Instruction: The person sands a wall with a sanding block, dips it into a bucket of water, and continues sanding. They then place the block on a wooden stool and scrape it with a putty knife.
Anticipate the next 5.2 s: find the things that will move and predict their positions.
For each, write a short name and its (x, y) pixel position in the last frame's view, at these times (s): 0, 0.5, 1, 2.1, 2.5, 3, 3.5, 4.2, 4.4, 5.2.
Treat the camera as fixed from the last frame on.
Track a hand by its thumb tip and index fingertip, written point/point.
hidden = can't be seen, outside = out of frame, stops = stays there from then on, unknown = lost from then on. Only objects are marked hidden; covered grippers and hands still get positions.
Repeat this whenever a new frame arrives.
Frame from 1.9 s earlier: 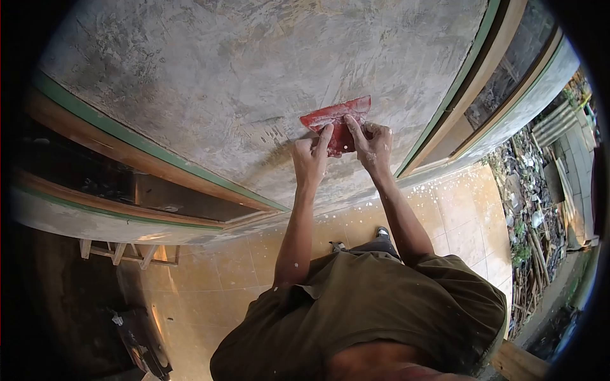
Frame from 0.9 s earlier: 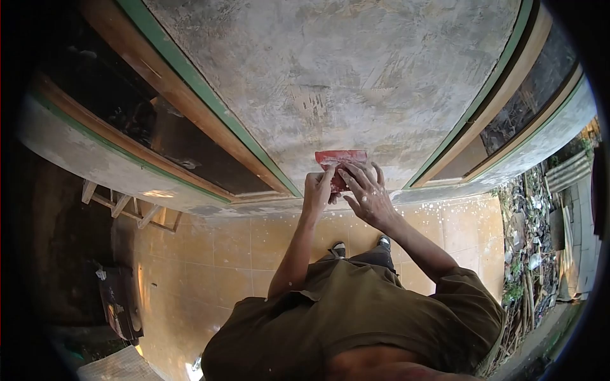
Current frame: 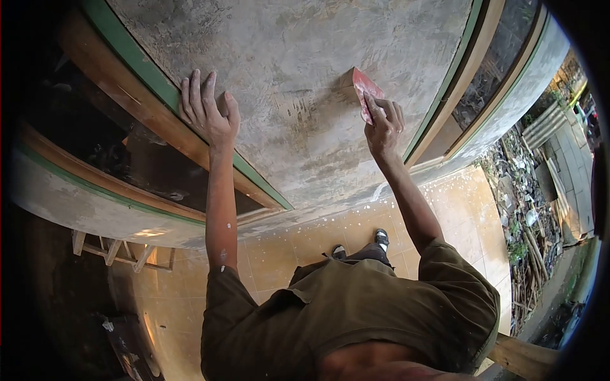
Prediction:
red plastic scraper: (367, 93) (338, 121) (303, 96) (290, 104) (312, 165) (398, 151) (376, 147) (370, 148) (337, 176) (400, 140)
left hand: (228, 89)/(212, 73) (224, 93)/(214, 74) (220, 92)/(213, 74) (218, 94)/(215, 73) (221, 93)/(213, 74) (260, 96)/(248, 75) (272, 99)/(259, 77) (270, 100)/(256, 78) (271, 98)/(255, 78) (281, 136)/(246, 130)
right hand: (370, 111)/(368, 94) (350, 128)/(347, 120) (319, 114)/(305, 94) (301, 117)/(290, 103) (320, 173)/(317, 168) (401, 153)/(399, 154) (368, 155)/(375, 144) (362, 155)/(370, 144) (342, 184)/(342, 170) (396, 141)/(395, 144)

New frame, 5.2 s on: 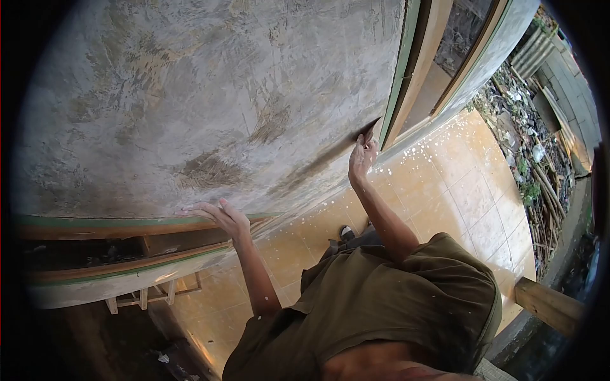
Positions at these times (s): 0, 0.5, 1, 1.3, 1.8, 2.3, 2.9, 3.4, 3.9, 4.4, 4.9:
red plastic scraper: (366, 131) (355, 151) (372, 139) (313, 177) (366, 161) (319, 211) (302, 198) (287, 191) (293, 192) (301, 204) (293, 185)
left hand: (219, 198)/(186, 205) (218, 196)/(189, 205) (217, 202)/(189, 206) (217, 203)/(187, 205) (267, 207)/(256, 197) (329, 216)/(334, 216) (298, 207)/(300, 209) (283, 188)/(283, 196) (289, 197)/(289, 203) (296, 202)/(300, 208) (287, 192)/(293, 194)
right hand: (361, 136)/(362, 138) (356, 164)/(356, 148) (367, 146)/(368, 137) (329, 180)/(318, 170) (370, 168)/(366, 155) (334, 221)/(324, 208) (305, 204)/(309, 206) (288, 188)/(294, 189) (298, 195)/(304, 197) (303, 199)/(305, 204) (300, 187)/(302, 190)

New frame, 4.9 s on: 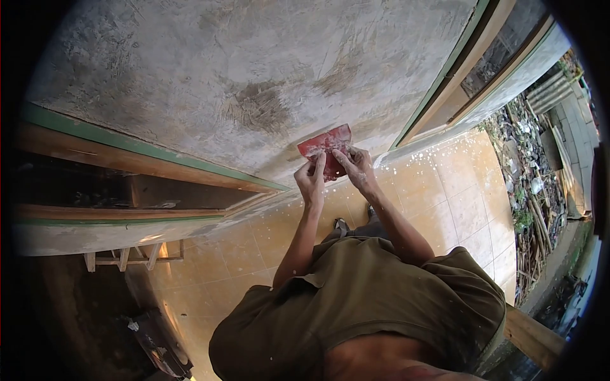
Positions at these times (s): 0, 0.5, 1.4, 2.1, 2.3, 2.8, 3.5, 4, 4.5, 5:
red plastic scraper: (327, 150) (313, 176) (343, 141) (347, 152) (342, 146) (350, 143) (374, 129) (373, 156) (383, 131) (374, 130)
left hand: (321, 155)/(325, 159) (309, 174)/(312, 180) (340, 142)/(335, 148) (342, 156)/(343, 164) (340, 147)/(339, 155) (343, 145)/(345, 152) (371, 127)/(364, 139) (366, 153)/(365, 162) (377, 134)/(378, 139) (370, 132)/(366, 144)
right hand: (334, 153)/(334, 158) (317, 171)/(320, 181) (348, 140)/(349, 144) (355, 153)/(357, 158) (347, 145)/(352, 156) (356, 139)/(355, 148) (380, 128)/(386, 137) (375, 147)/(375, 157) (392, 129)/(390, 139) (382, 128)/(383, 136)

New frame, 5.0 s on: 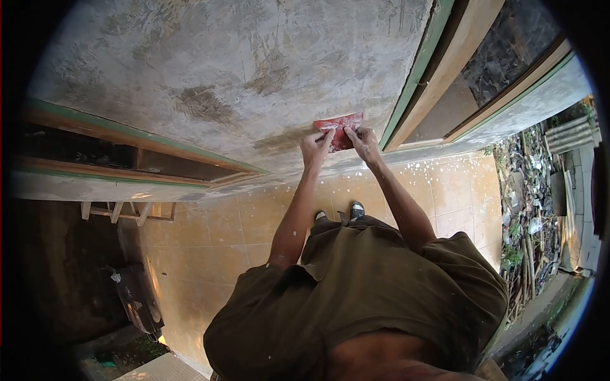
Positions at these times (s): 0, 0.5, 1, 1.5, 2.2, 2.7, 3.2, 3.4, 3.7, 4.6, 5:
red plastic scraper: (339, 130) (354, 156) (344, 137) (355, 152) (348, 138) (354, 151) (364, 136) (365, 138) (364, 147) (371, 148) (367, 139)
left hand: (333, 132)/(328, 144) (346, 154)/(348, 159) (334, 130)/(340, 131) (349, 157)/(346, 161) (337, 136)/(343, 138) (344, 152)/(350, 152) (362, 141)/(356, 149) (360, 136)/(358, 142) (361, 147)/(360, 156) (362, 153)/(366, 157) (362, 145)/(364, 149)
right hand: (347, 130)/(349, 138) (360, 151)/(356, 158) (354, 124)/(347, 131) (362, 156)/(359, 158) (362, 132)/(352, 135) (369, 148)/(363, 153) (372, 138)/(371, 142) (371, 133)/(374, 136) (370, 145)/(374, 154) (387, 146)/(380, 155) (377, 138)/(376, 148)

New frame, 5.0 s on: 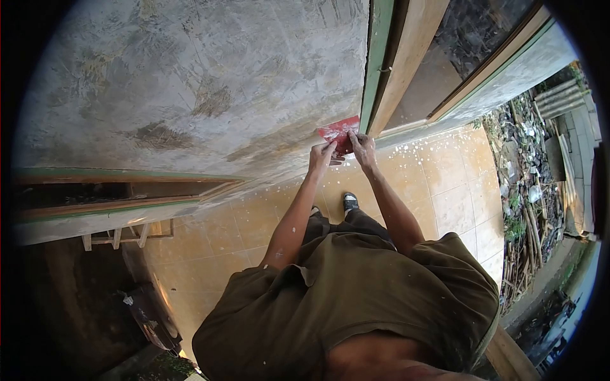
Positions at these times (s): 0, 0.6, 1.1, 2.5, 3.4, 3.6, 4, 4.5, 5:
red plastic scraper: (340, 134) (325, 144) (318, 154) (296, 167) (283, 204) (267, 222) (251, 238) (240, 177) (239, 179)
left hand: (335, 142)/(339, 145) (319, 152)/(321, 155) (308, 157)/(313, 162) (287, 164)/(287, 172) (277, 214)/(280, 211) (261, 232)/(265, 228) (243, 242)/(249, 240) (235, 186)/(236, 187) (234, 181)/(236, 184)
right hand: (350, 133)/(352, 142) (335, 144)/(332, 148) (326, 152)/(327, 160) (300, 158)/(302, 164) (293, 211)/(290, 208) (277, 229)/(274, 225) (255, 241)/(256, 239) (246, 180)/(248, 182) (240, 177)/(240, 180)

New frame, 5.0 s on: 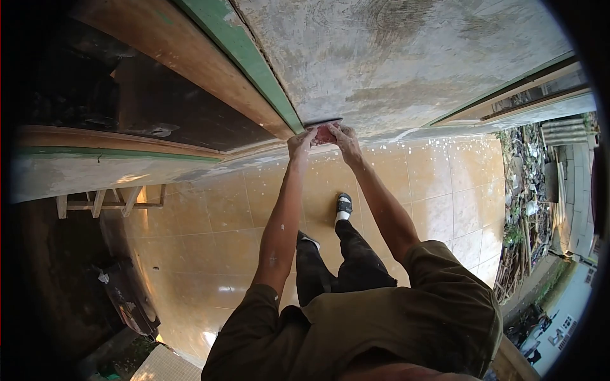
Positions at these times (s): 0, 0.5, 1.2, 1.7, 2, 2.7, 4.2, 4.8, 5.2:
red plastic scraper: (324, 131) (323, 132) (334, 116) (350, 172) (336, 126) (326, 122) (327, 129) (355, 103) (355, 128)
left hand: (316, 132)/(316, 137) (317, 133)/(316, 135) (319, 116)/(316, 117) (335, 172)/(338, 178) (323, 131)/(324, 137) (311, 118)/(312, 124) (315, 125)/(312, 137) (331, 113)/(329, 128) (329, 138)/(329, 141)
right hand: (329, 128)/(325, 132) (329, 131)/(331, 141) (342, 115)/(334, 118) (360, 173)/(353, 181) (349, 132)/(338, 138) (336, 114)/(328, 121) (334, 120)/(329, 127) (378, 105)/(363, 116) (371, 139)/(362, 141)

